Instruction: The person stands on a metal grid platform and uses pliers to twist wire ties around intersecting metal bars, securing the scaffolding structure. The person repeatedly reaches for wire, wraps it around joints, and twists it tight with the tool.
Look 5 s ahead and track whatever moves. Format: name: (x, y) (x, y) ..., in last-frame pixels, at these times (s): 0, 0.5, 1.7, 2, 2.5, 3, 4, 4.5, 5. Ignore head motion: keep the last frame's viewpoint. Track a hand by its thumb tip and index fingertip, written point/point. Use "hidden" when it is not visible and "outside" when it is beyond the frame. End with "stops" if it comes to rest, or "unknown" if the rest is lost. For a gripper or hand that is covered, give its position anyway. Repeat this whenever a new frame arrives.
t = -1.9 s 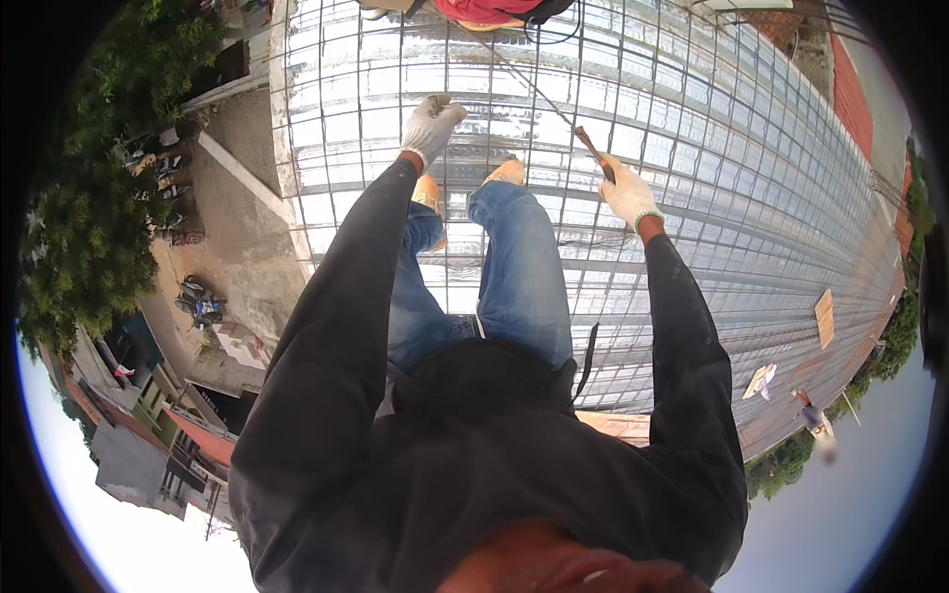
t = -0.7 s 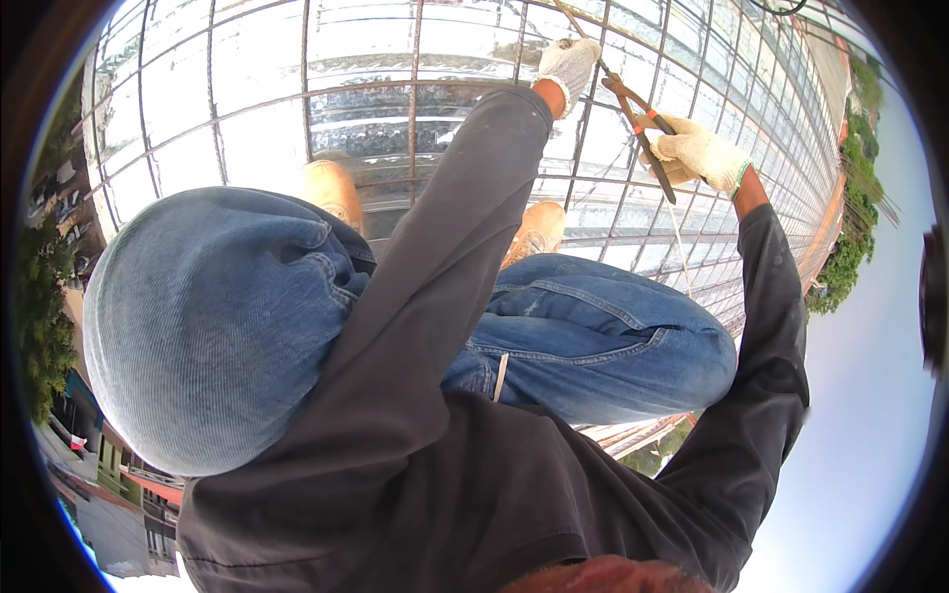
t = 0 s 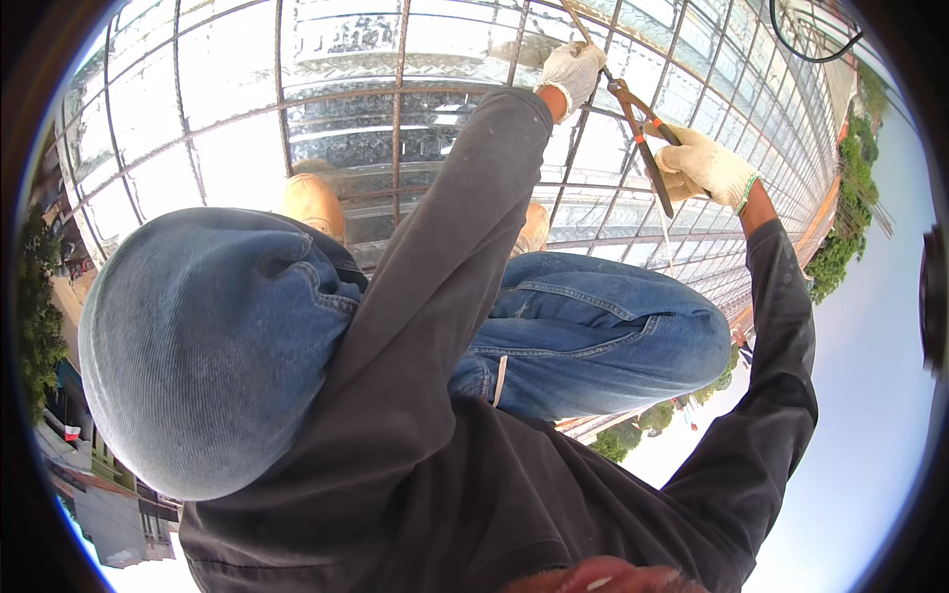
pliers with orange-banded handles: (641, 129) (642, 128) (651, 117) (656, 125) (645, 93) (649, 105) (659, 151) (691, 104) (694, 115)
left hand: (602, 53)/(602, 59) (600, 54)/(599, 58) (600, 58)/(596, 55) (612, 60)/(611, 65) (595, 50)/(593, 54) (596, 55)/(596, 62) (672, 133)/(689, 112) (684, 112)/(683, 99) (682, 118)/(682, 106)
right hand: (663, 159)/(648, 136) (668, 160)/(651, 138) (661, 131)/(657, 136) (665, 166)/(678, 154) (675, 120)/(683, 106) (679, 132)/(680, 116) (679, 129)/(665, 137) (759, 114)/(786, 57) (703, 129)/(705, 112)

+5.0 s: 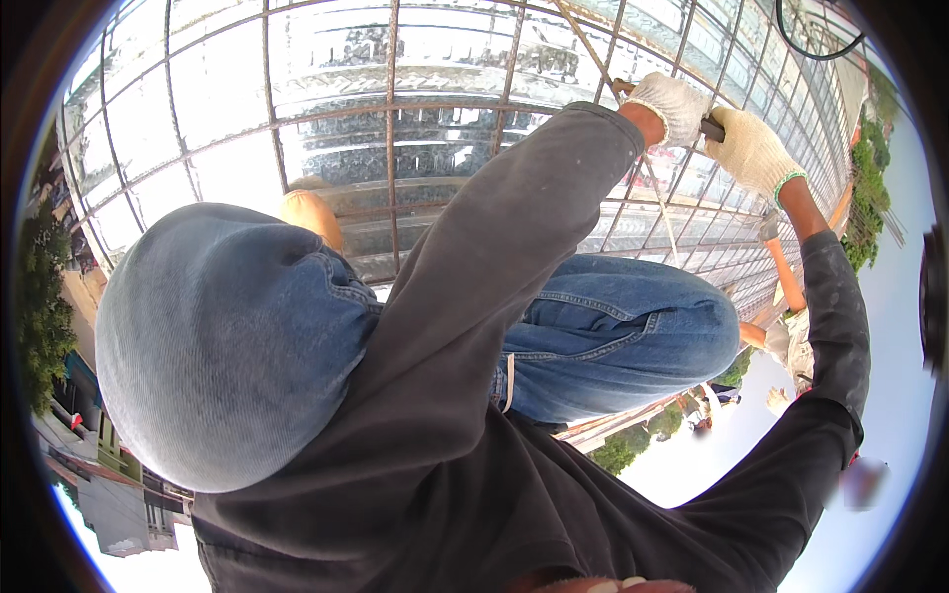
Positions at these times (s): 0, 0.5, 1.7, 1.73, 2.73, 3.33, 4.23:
pliers with orange-banded handles: (703, 126) (704, 120) (703, 122) (704, 123) (705, 124) (700, 91) (689, 126)
left hand: (691, 129)/(691, 116) (693, 121)/(693, 105) (690, 131)/(686, 110) (690, 128)/(686, 110) (689, 135)/(686, 112) (686, 120)/(678, 111) (616, 13)/(595, 9)
right hand: (712, 142)/(715, 124) (720, 153)/(718, 136) (711, 146)/(721, 150) (710, 148)/(719, 152) (720, 112)/(703, 66) (711, 94)/(705, 75) (691, 169)/(698, 188)

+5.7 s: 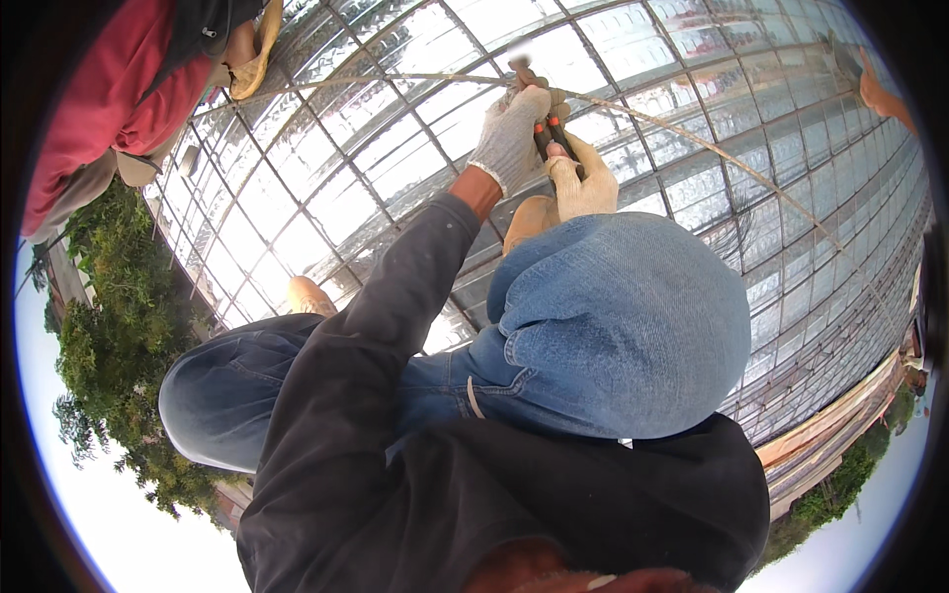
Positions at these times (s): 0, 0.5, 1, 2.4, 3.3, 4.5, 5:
pliers with orange-banded handles: (546, 122) (690, 196) (682, 245) (686, 202) (662, 245) (648, 218) (648, 218)
thin piece of tie wire: hidden hidden hidden hidden (662, 284) (585, 165) (617, 158)
left hand: (541, 91)/(548, 87) (650, 144)/(657, 142) (673, 214)/(668, 218) (639, 149)/(654, 156) (650, 217)/(646, 215) (595, 116)/(597, 110) (609, 125)/(625, 119)
right hand: (557, 151)/(564, 140) (680, 206)/(674, 197) (700, 269)/(697, 259) (738, 273)/(730, 270) (645, 280)/(644, 298) (583, 171)/(581, 186) (625, 153)/(596, 182)

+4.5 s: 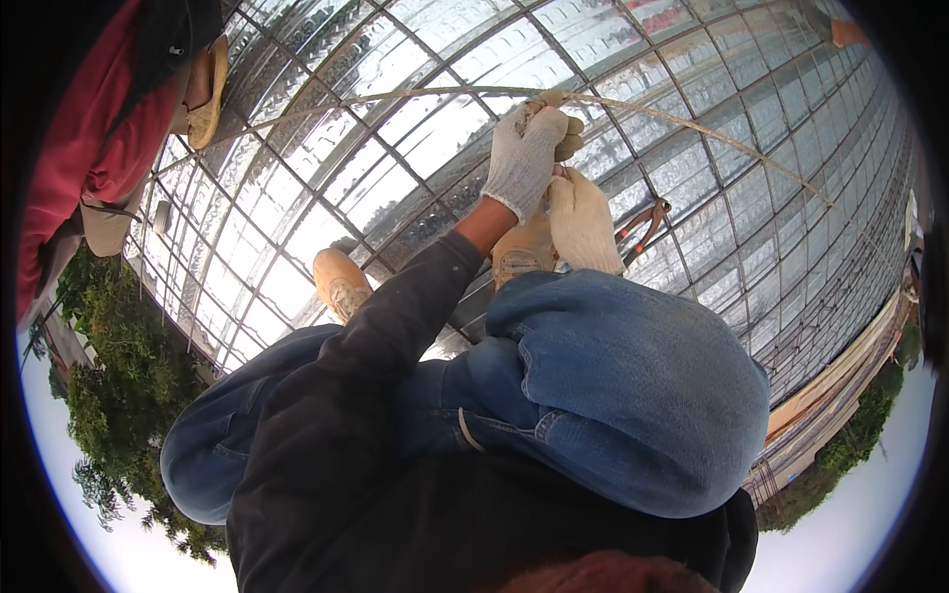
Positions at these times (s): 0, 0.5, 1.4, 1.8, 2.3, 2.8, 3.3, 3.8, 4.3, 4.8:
thin piece of tie wire: (559, 166) (591, 155) (578, 143) (574, 137) (581, 142) (579, 145) (528, 149) (502, 140) (598, 98) (597, 91)
left hand: (562, 113)/(563, 105) (578, 121)/(594, 111) (565, 100)/(565, 99) (554, 91)/(558, 86) (577, 103)/(575, 84) (573, 100)/(578, 93) (497, 52)/(498, 70) (478, 21)/(496, 21) (563, 76)/(582, 81) (583, 84)/(601, 94)
right hand: (558, 172)/(558, 187) (599, 148)/(572, 184) (588, 148)/(560, 169) (579, 146)/(566, 181) (586, 148)/(573, 177) (579, 152)/(565, 190) (549, 169)/(519, 176) (525, 167)/(500, 181) (622, 91)/(617, 60) (616, 100)/(605, 47)

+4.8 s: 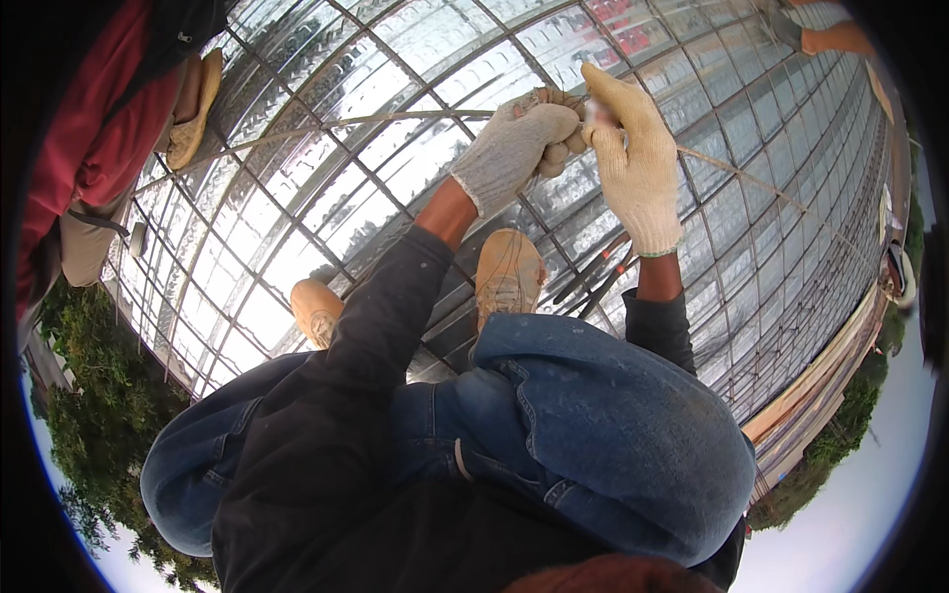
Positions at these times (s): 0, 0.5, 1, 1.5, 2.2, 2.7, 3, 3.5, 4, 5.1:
thin piece of tie wire: (581, 116) (576, 116) (569, 101) (591, 100) (586, 99) (589, 99) (591, 99) (577, 104) (612, 112) (522, 140)
left hand: (568, 108)/(584, 118) (568, 111)/(576, 112) (574, 119)/(576, 124) (581, 116)/(586, 120) (570, 109)/(575, 112) (570, 110)/(582, 116) (564, 113)/(583, 116) (567, 118)/(571, 114) (601, 97)/(598, 117) (513, 1)/(519, 4)
right hand: (600, 124)/(591, 71) (591, 132)/(583, 85) (586, 102)/(589, 73) (610, 92)/(597, 89) (598, 107)/(599, 80) (601, 105)/(599, 89) (608, 102)/(602, 85) (588, 113)/(582, 92) (638, 123)/(628, 100) (527, 206)/(530, 172)

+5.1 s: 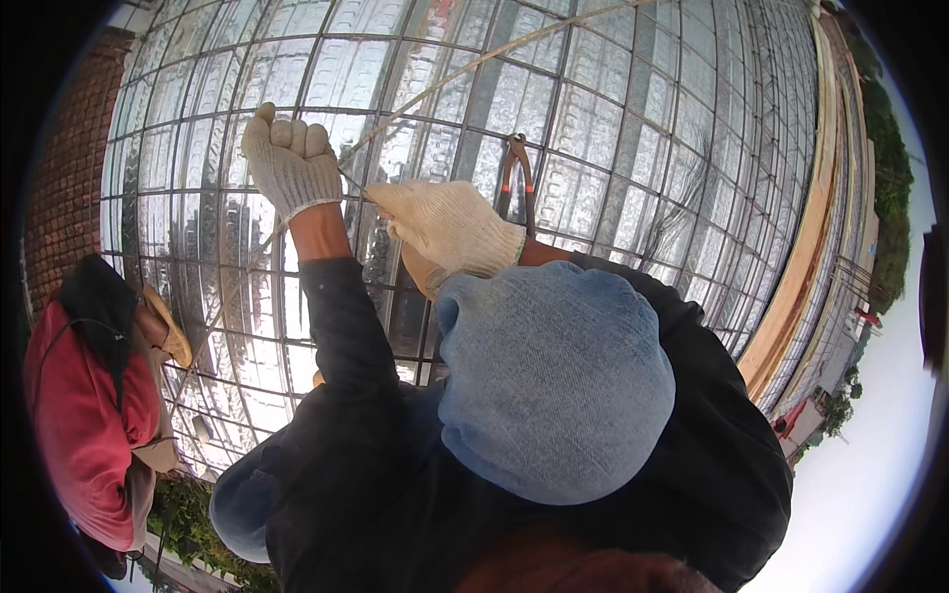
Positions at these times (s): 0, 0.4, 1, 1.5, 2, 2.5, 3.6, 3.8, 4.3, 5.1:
thin piece of tie wire: (353, 181) (380, 168) (432, 170) (409, 163) (405, 185) (404, 154) (264, 253) (267, 249) (295, 213) (292, 254)
left hand: (264, 111)/(272, 105) (263, 125)/(278, 103) (347, 132)/(347, 132) (358, 128)/(376, 134) (374, 155)/(385, 168) (386, 140)/(396, 138) (254, 342)/(247, 328) (243, 299)/(243, 281) (275, 221)/(281, 202) (200, 254)/(207, 255)
right hand: (395, 219)/(381, 194) (418, 191)/(410, 183) (477, 177)/(465, 158) (429, 173)/(424, 158) (431, 207)/(424, 184) (415, 162)/(411, 152) (268, 204)/(253, 198) (276, 198)/(259, 187) (306, 218)/(292, 201) (329, 233)/(323, 228)

